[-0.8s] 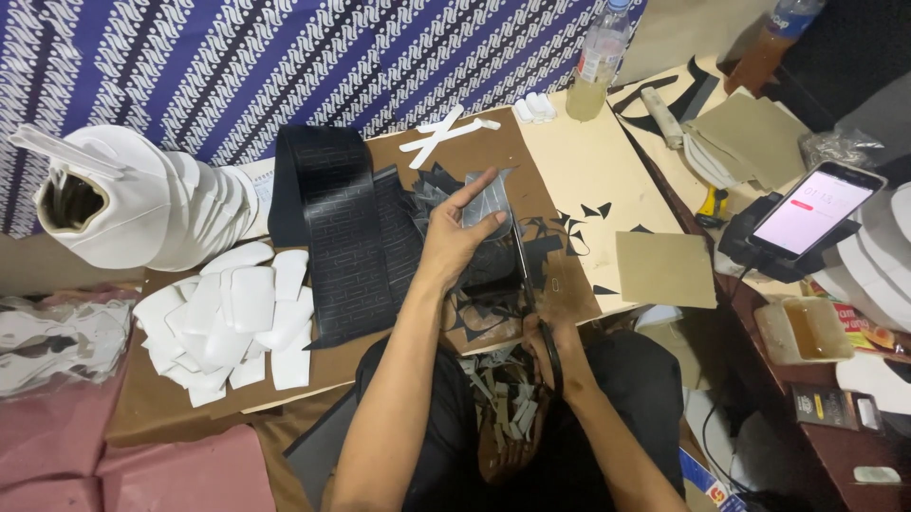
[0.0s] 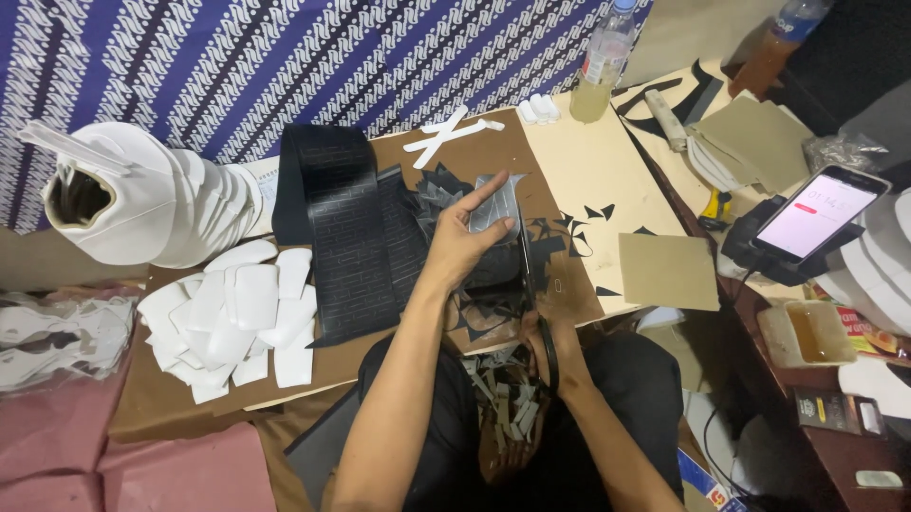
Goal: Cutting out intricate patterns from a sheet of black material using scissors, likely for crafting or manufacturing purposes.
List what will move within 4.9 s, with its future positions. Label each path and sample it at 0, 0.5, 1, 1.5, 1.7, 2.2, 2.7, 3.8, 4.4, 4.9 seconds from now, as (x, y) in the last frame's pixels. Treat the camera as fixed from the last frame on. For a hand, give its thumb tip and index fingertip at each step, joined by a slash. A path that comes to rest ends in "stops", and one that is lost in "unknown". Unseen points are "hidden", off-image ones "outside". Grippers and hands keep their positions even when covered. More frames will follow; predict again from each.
large black scissors: (532, 294) (532, 284) (536, 282) (536, 280) (535, 280) (536, 279) (593, 245) (519, 290) stops
glossy grey-black piece with template: (494, 208) (495, 207) (504, 219) (504, 219) (502, 218) (506, 220) (530, 258) (474, 205) (484, 210) (487, 208)
black material offcut: (495, 270) (496, 312) stops
left hand: (516, 227)/(505, 177) (517, 230)/(508, 178) (526, 243)/(522, 188) (529, 244)/(524, 188) (529, 241)/(522, 187) (530, 245)/(524, 191) (534, 293)/(541, 224) (491, 222)/(475, 194) (502, 231)/(491, 204) (500, 226)/(496, 202)
right hand: (526, 312)/(526, 345) (526, 310)/(525, 333) (532, 305)/(530, 338) (531, 298)/(528, 337) (530, 297)/(527, 341) (528, 299)/(531, 344) (551, 259)/(547, 268) (517, 300)/(514, 336) (524, 304)/(518, 332) (523, 303)/(522, 330)

